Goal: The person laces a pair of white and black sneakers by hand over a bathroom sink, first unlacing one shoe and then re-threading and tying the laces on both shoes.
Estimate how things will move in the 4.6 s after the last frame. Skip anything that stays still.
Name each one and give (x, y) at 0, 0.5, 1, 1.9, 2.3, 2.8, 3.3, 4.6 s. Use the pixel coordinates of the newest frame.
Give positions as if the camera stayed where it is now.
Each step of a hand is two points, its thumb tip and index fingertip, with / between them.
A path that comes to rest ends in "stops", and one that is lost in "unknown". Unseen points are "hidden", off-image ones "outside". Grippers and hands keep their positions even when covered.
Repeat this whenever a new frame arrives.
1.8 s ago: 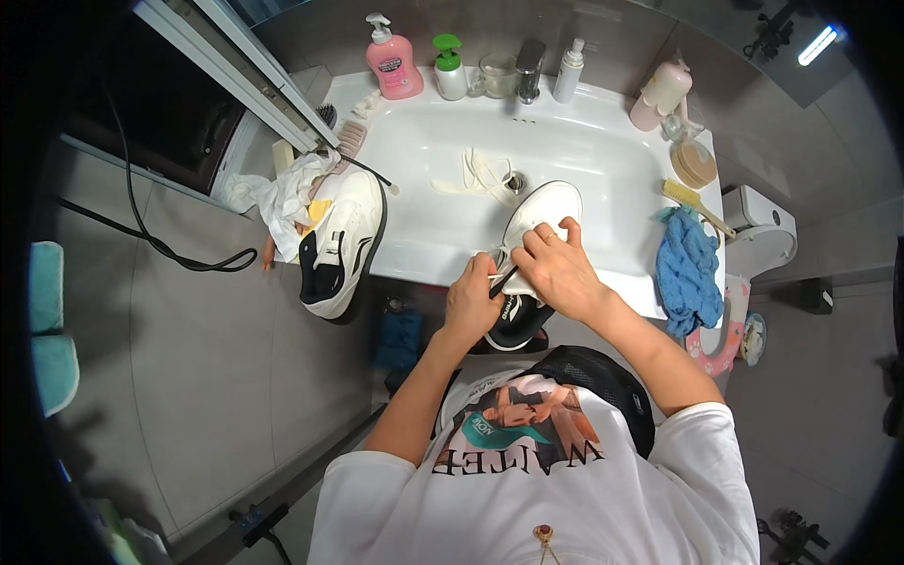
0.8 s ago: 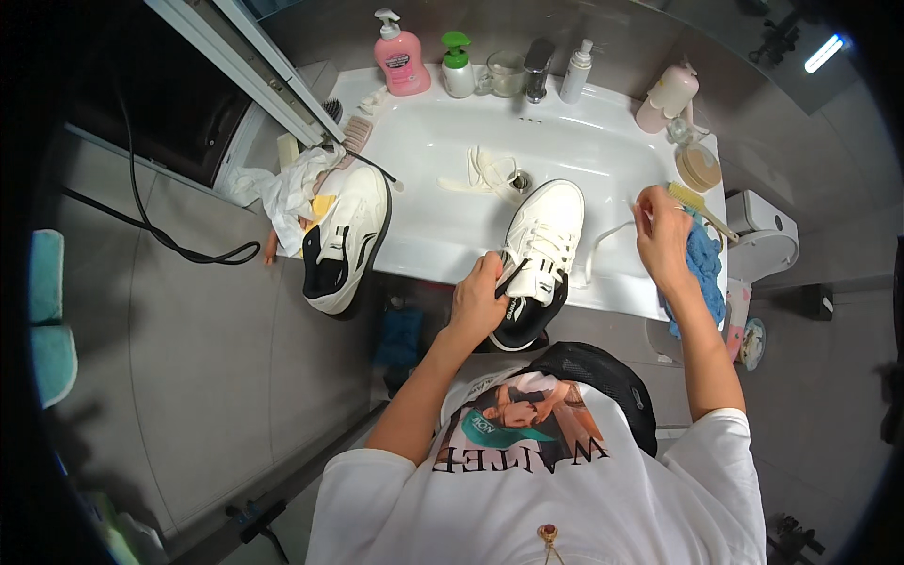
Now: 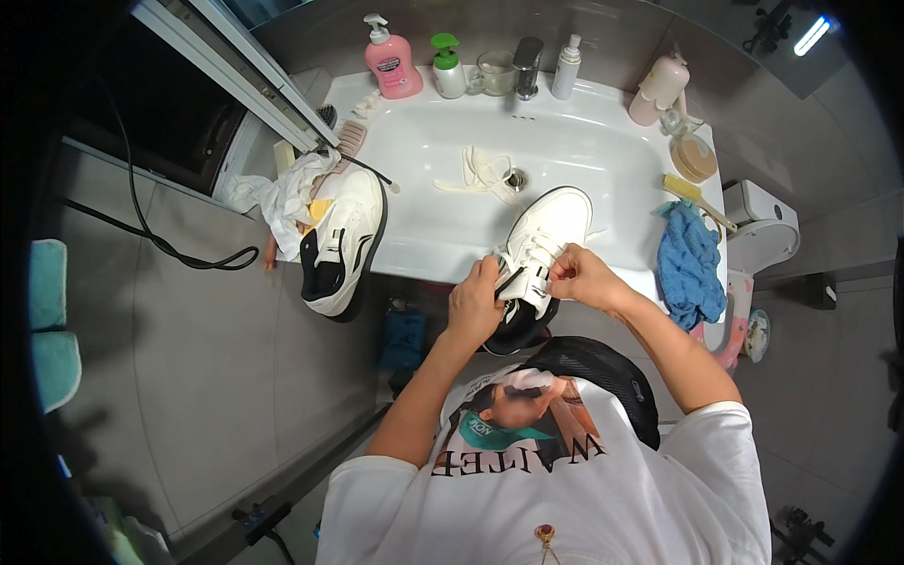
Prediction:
white shoelace: (541, 254) (543, 254) (545, 262) (557, 258) (556, 253) (552, 249) (546, 237) (497, 231)
left hand: (498, 298)/(492, 273) (526, 295)/(534, 282) (522, 296)/(527, 290) (524, 293)/(527, 290) (530, 293)/(531, 291) (531, 290)/(532, 287) (560, 285)/(548, 270) (423, 188)/(427, 192)
right hand: (549, 288)/(555, 282) (553, 277)/(562, 276) (558, 288)/(560, 291) (577, 261)/(578, 277) (570, 265)/(571, 277) (581, 277)/(579, 272) (585, 232)/(597, 199) (566, 283)/(569, 300)

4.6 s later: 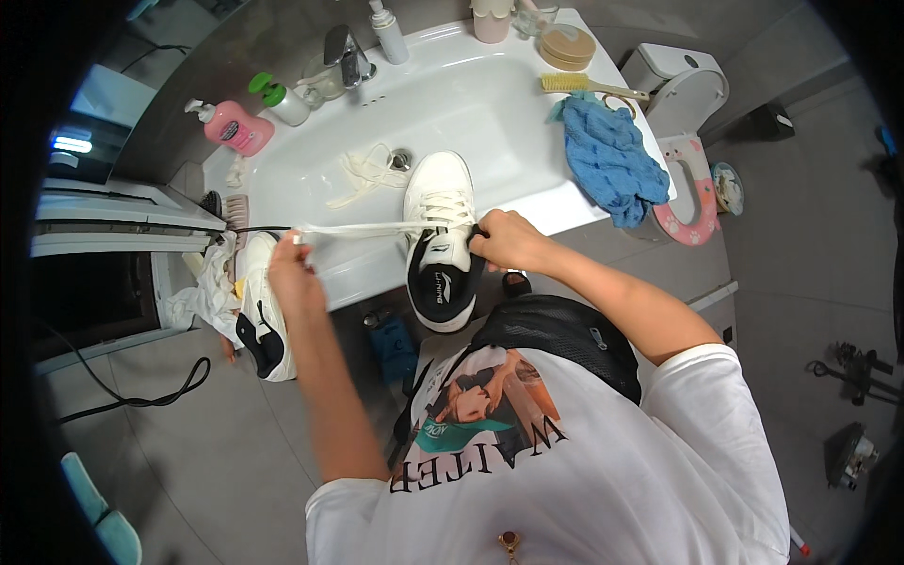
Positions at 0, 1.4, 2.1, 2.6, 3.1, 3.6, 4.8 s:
white shoelace: (388, 227) (464, 206) (438, 206) (434, 212) (442, 225) (438, 222) (357, 241)
left hand: (301, 230)/(306, 231) (403, 259)/(417, 228) (436, 257)/(425, 233) (424, 238)/(414, 225) (426, 244)/(427, 231) (423, 239)/(419, 237) (216, 259)/(236, 246)
right hand: (475, 243)/(489, 256) (606, 233)/(622, 247) (487, 214)/(515, 223) (470, 231)/(462, 215) (471, 242)/(467, 231) (472, 224)/(482, 226) (484, 236)/(486, 228)

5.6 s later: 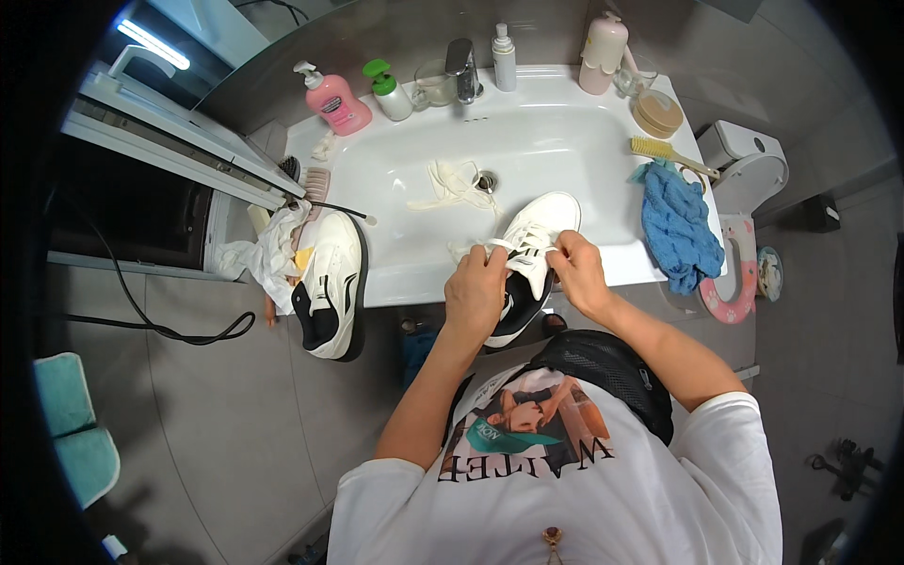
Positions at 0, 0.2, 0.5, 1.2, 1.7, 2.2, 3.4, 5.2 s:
white and black sneaker: (528, 266) (530, 265) (531, 265) (533, 269) (534, 267) (530, 267) (524, 271) (510, 259)
white shoelace: (524, 246) (534, 248) (527, 248) (544, 254) (539, 247) (530, 249) (519, 248) (522, 252)
left hand: (504, 273)/(498, 262) (503, 276)/(498, 268) (506, 288)/(501, 279) (503, 288)/(498, 284) (500, 287)/(500, 279) (510, 291)/(501, 276) (509, 274)/(500, 275) (536, 301)/(530, 280)
right hand: (555, 255)/(559, 258) (564, 259)/(568, 261) (549, 270)/(551, 263) (583, 260)/(585, 248) (574, 259)/(573, 252) (558, 266)/(551, 250) (556, 267)/(552, 259) (508, 265)/(510, 273)

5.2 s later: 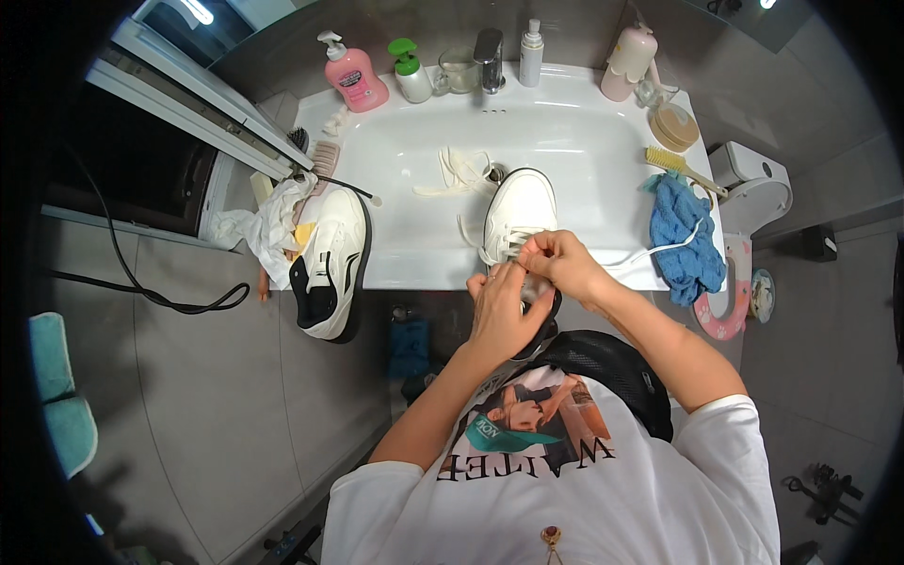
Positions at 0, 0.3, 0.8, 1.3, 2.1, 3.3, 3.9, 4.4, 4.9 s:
white and black sneaker: (520, 251) (522, 253) (518, 262) (518, 260) (508, 269) (535, 260) (531, 258) (534, 261) (540, 263)
white shoelace: (533, 246) (532, 245) (522, 249) (524, 246) (503, 253) (515, 246) (516, 243) (528, 246) (562, 248)
left hand: (542, 296)/(537, 275) (534, 259)/(534, 263) (399, 231)/(405, 230) (534, 280)/(537, 273) (524, 292)/(531, 276) (520, 267)/(500, 261) (502, 267)/(498, 262) (504, 275)/(501, 267) (507, 276)/(505, 270)
right hand: (518, 257)/(519, 266) (550, 260)/(561, 245) (553, 282)/(561, 293) (549, 291)/(556, 296) (542, 302)/(551, 308) (550, 299)/(564, 310) (527, 261)/(531, 254) (554, 257)/(559, 239) (653, 233)/(654, 229)

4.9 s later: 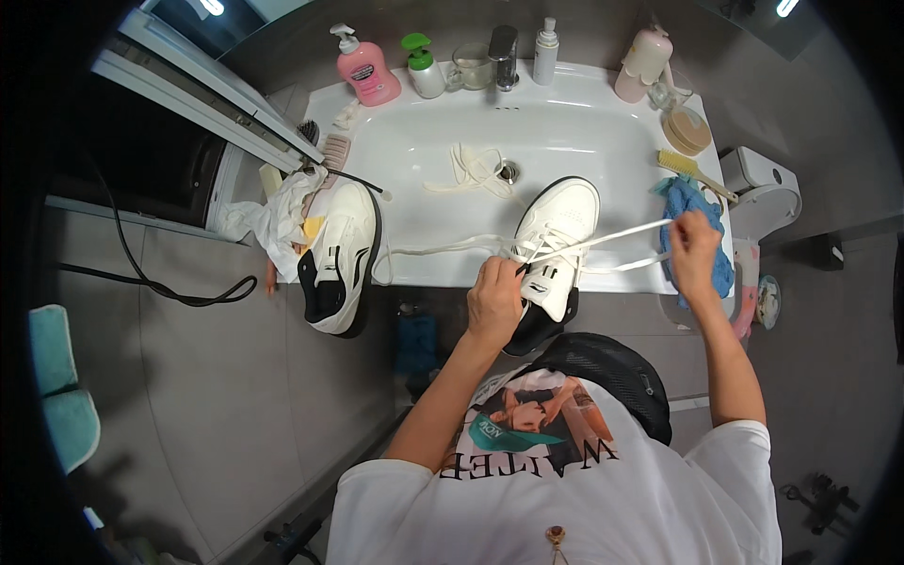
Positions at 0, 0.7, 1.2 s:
right hand: (663, 236)/(665, 232) (611, 255)/(609, 249) (640, 252)/(651, 238)

